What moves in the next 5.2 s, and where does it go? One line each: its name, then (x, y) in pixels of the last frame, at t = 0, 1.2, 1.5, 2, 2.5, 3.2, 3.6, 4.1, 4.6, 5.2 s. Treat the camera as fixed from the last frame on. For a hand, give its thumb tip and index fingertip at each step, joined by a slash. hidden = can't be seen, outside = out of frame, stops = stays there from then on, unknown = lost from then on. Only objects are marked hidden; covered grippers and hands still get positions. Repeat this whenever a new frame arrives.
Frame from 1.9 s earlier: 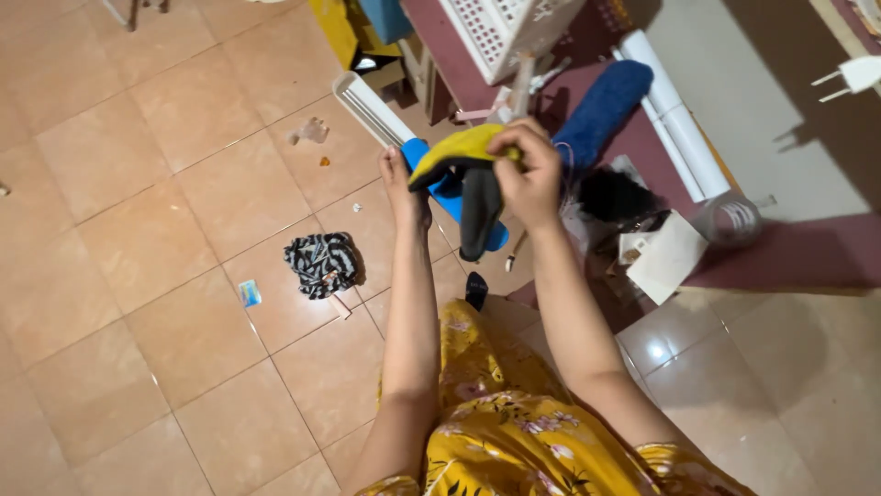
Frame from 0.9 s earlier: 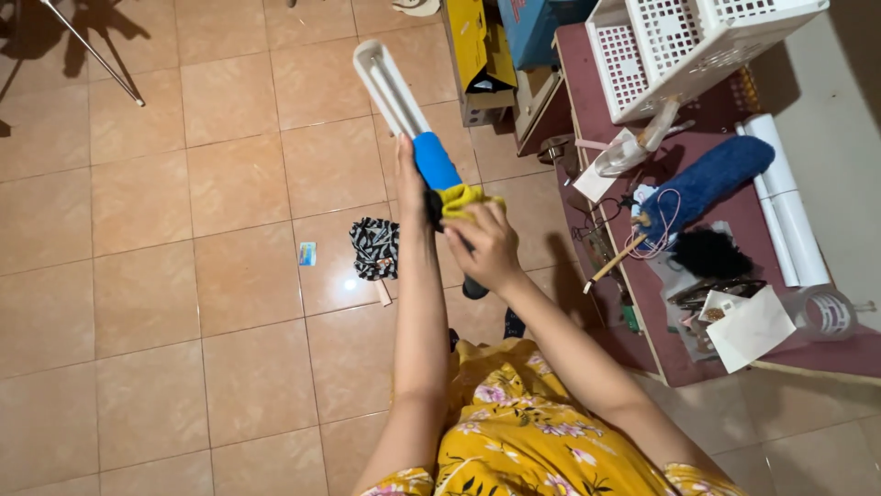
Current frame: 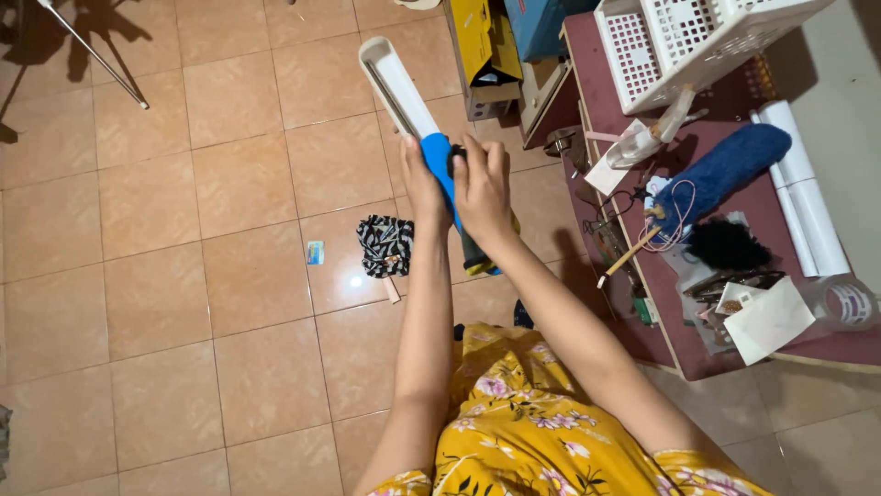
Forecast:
blue and white sliding cutlery case: (435, 154) (464, 199) (455, 184) (442, 169) (447, 186) (453, 191) (449, 190) (438, 181) (454, 184) (452, 172)
yellow and grey cloth: (471, 209) (468, 136) (469, 181) (445, 135) (452, 144) (458, 131) (454, 138) (446, 157) (460, 142) (469, 140)
left hand: (405, 138)/(431, 136) (446, 162)/(453, 147) (435, 159)/(448, 148) (422, 141)/(435, 123) (426, 162)/(440, 150) (438, 166)/(446, 154) (438, 168)/(447, 157) (416, 163)/(430, 150) (443, 176)/(442, 152) (448, 172)/(442, 153)
right hand: (457, 160)/(461, 139) (448, 128)/(457, 95) (459, 146)/(453, 135) (441, 136)/(436, 113) (453, 137)/(438, 123) (446, 102)/(438, 76) (438, 124)/(428, 89) (436, 143)/(427, 116) (446, 143)/(435, 104) (451, 140)/(441, 109)

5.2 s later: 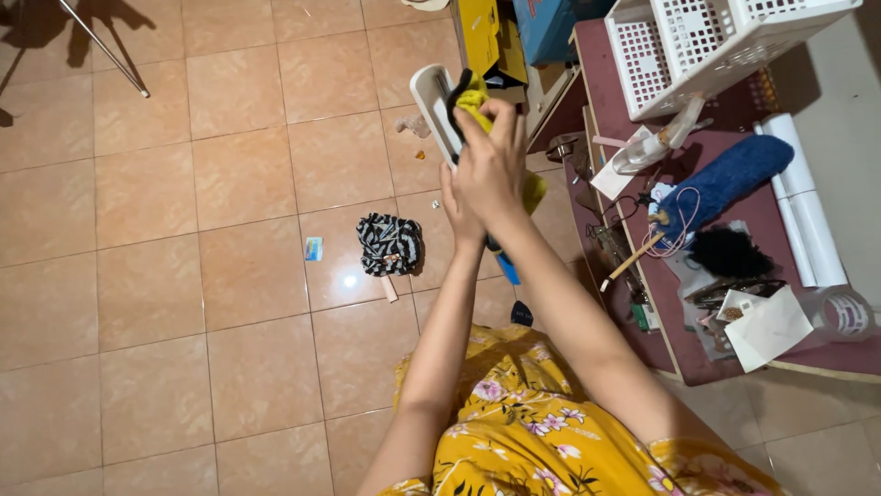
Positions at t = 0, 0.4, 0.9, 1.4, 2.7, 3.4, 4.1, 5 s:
blue and white sliding cutlery case: (467, 176) (462, 172) (477, 184) (483, 184) (487, 182) (433, 163) (434, 170) (453, 172)
yellow and grey cloth: (489, 145) (493, 151) (486, 133) (490, 134) (502, 129) (462, 191) (479, 228) (482, 232)
left hand: (463, 176)/(457, 157) (480, 181)/(472, 164) (468, 181)/(468, 155) (467, 172)/(474, 154) (469, 153)/(490, 146) (401, 144)/(420, 139) (401, 144)/(443, 148) (423, 129)/(441, 130)
right hand: (470, 143)/(462, 113) (462, 161)/(454, 124) (468, 138)/(453, 100) (468, 115)/(458, 84) (496, 83)/(506, 53) (455, 205)/(448, 193) (458, 201)/(461, 191) (466, 188)/(461, 181)

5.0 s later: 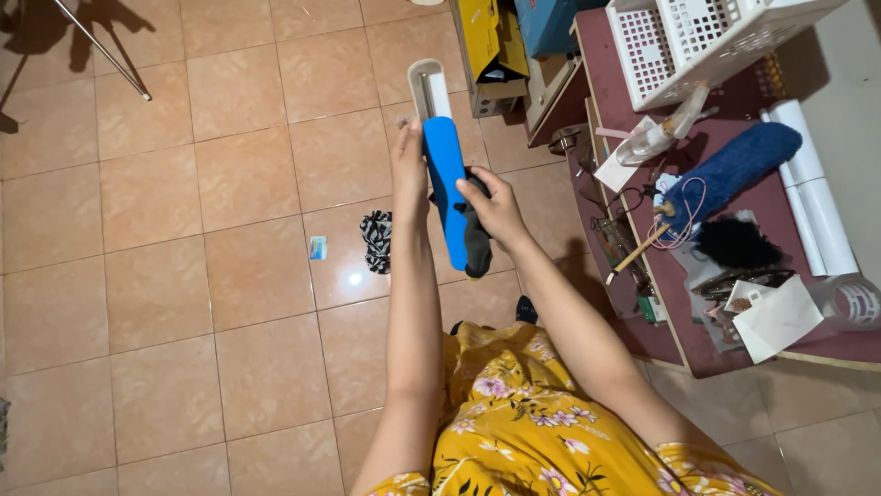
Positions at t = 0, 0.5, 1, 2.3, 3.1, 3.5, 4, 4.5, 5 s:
blue and white sliding cutlery case: (445, 165) (452, 159) (461, 176) (460, 170) (444, 155) (410, 151) (427, 160) (413, 151) (477, 180)
yellow and grey cloth: (475, 227) (469, 208) (466, 172) (469, 120) (491, 228) (493, 196) (453, 196) (453, 221) (484, 159)
left hand: (414, 122)/(433, 123) (453, 145)/(447, 125) (450, 158)/(469, 154) (450, 158)/(470, 152) (404, 120)/(458, 118) (369, 138)/(412, 130) (406, 150)/(425, 128) (365, 143)/(402, 130) (460, 156)/(495, 150)
right hand: (458, 182)/(453, 175) (470, 165)/(469, 145) (461, 166)/(456, 140) (458, 93)/(458, 50) (484, 192)/(457, 181) (511, 167)/(504, 162) (432, 185)/(430, 151) (452, 235)/(441, 216) (478, 106)/(487, 79)

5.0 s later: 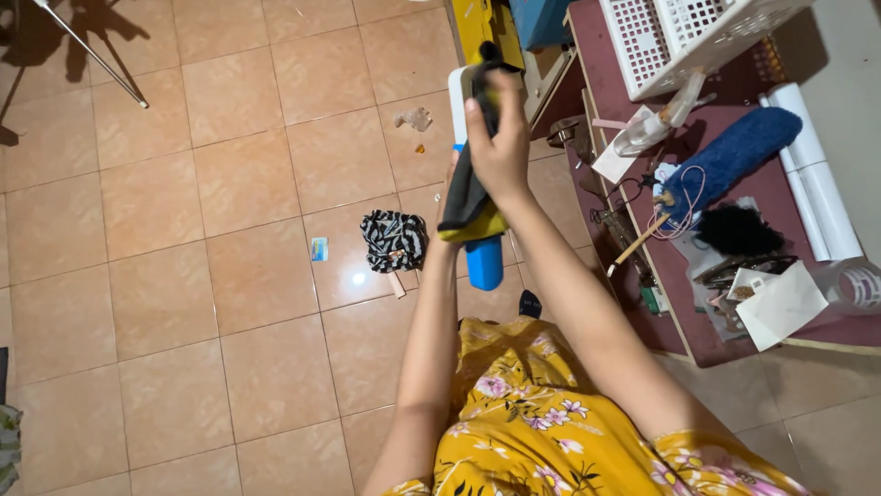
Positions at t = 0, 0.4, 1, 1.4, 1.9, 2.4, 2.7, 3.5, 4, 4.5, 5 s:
blue and white sliding cutlery case: (471, 179) (477, 162) (574, 127) (645, 107) (653, 129) (666, 145) (710, 176) (708, 217) (724, 231) stops
yellow and grey cloth: (474, 158) (487, 187) (588, 214) (728, 173) (728, 114) stops
thin pink cord: (679, 201) (679, 201) (679, 201) (679, 201) (679, 201) (679, 201) (679, 201) (679, 201) (682, 177) (765, 153) (767, 153)
left hand: (453, 156)/(487, 149) (447, 147)/(482, 142) (498, 121)/(544, 128) (563, 109)/(606, 123) (586, 131)/(612, 141) (588, 155)/(609, 157) (626, 189)/(632, 197) (655, 222)/(652, 218) (652, 194)/(659, 199) (725, 162)/(752, 124) (719, 167)/(721, 162)
right hand: (468, 105)/(476, 77) (484, 158)/(497, 129) (608, 183)/(595, 191) (736, 162)/(751, 158) (704, 153)/(703, 148) (613, 198)/(631, 169) (642, 219)/(667, 207) (674, 242)/(701, 228) (662, 205)/(679, 195) (740, 155)/(733, 153) (773, 134)/(756, 144)

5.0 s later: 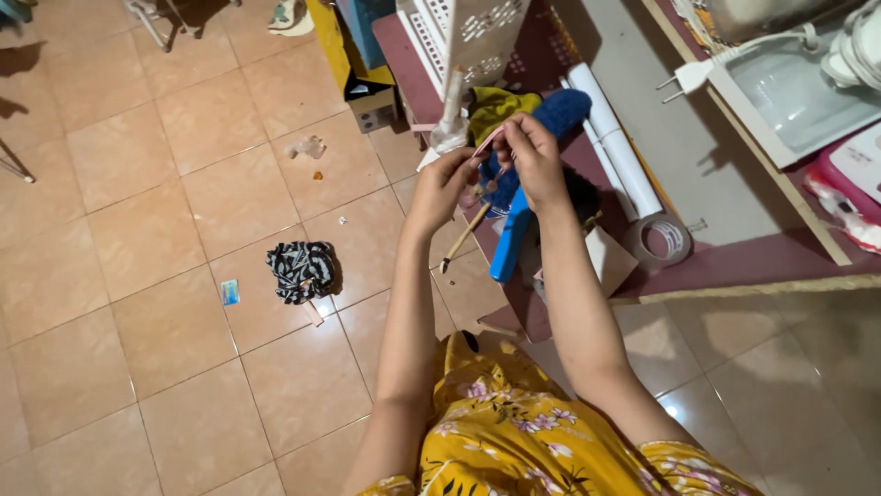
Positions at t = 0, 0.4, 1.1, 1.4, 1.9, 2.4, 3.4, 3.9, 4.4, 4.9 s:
thin pink cord: (486, 145) (410, 130) (310, 106) (252, 107) (213, 103) (224, 109) (250, 100) (292, 82) (384, 80) (399, 82)
left hand: (476, 162)/(482, 158) (405, 120)/(418, 111) (327, 95)/(343, 85) (277, 87)/(293, 75) (242, 76)/(257, 64) (271, 99)/(283, 89) (302, 101)/(321, 99) (346, 99)/(353, 93) (409, 101)/(427, 110) (425, 113)/(433, 117)
right hand: (505, 126)/(498, 137) (434, 143)/(435, 133) (353, 143)/(351, 124) (308, 133)/(304, 124) (288, 119)/(279, 105) (278, 133)/(273, 110) (324, 134)/(320, 146) (336, 105)/(345, 101) (414, 83)/(415, 89) (426, 95)/(421, 94)

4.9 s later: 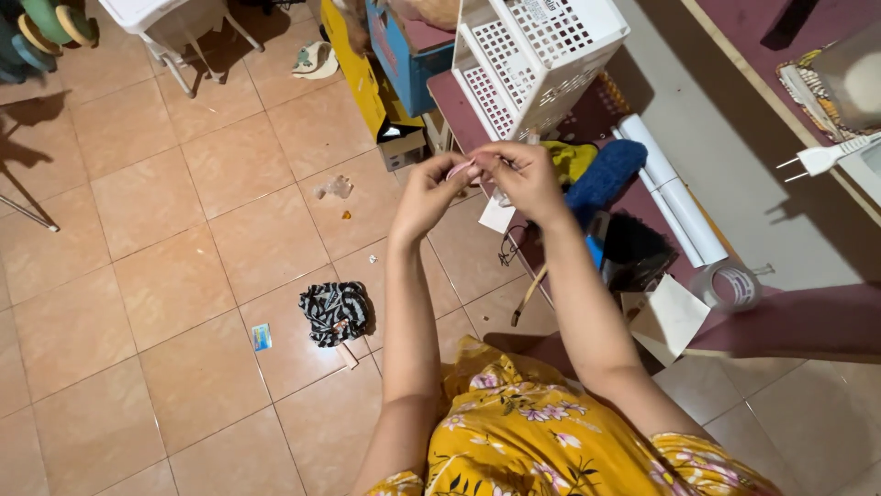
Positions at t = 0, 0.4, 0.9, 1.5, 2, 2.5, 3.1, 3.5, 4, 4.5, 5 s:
thin pink cord: (468, 165) (463, 148) (445, 142) (469, 151) (468, 144) (532, 146) (594, 192) (583, 202) (578, 206) (582, 214) (577, 214)
left hand: (473, 176)/(479, 178) (473, 158)/(481, 148) (438, 156)/(455, 146) (466, 165)/(482, 163) (472, 160)/(477, 147) (512, 178)/(502, 158) (593, 205)/(599, 192) (583, 212)/(579, 199) (575, 217)/(571, 215) (574, 219)/(577, 211) (575, 223)/(576, 219)
right hand: (476, 160)/(470, 158) (490, 148)/(481, 151) (461, 176)/(461, 170) (479, 155)/(480, 148) (462, 147)/(451, 136) (538, 131)/(523, 137) (592, 197)/(590, 198) (579, 202)/(583, 205) (583, 207)/(583, 204) (580, 219)/(582, 218) (578, 220)/(582, 218)

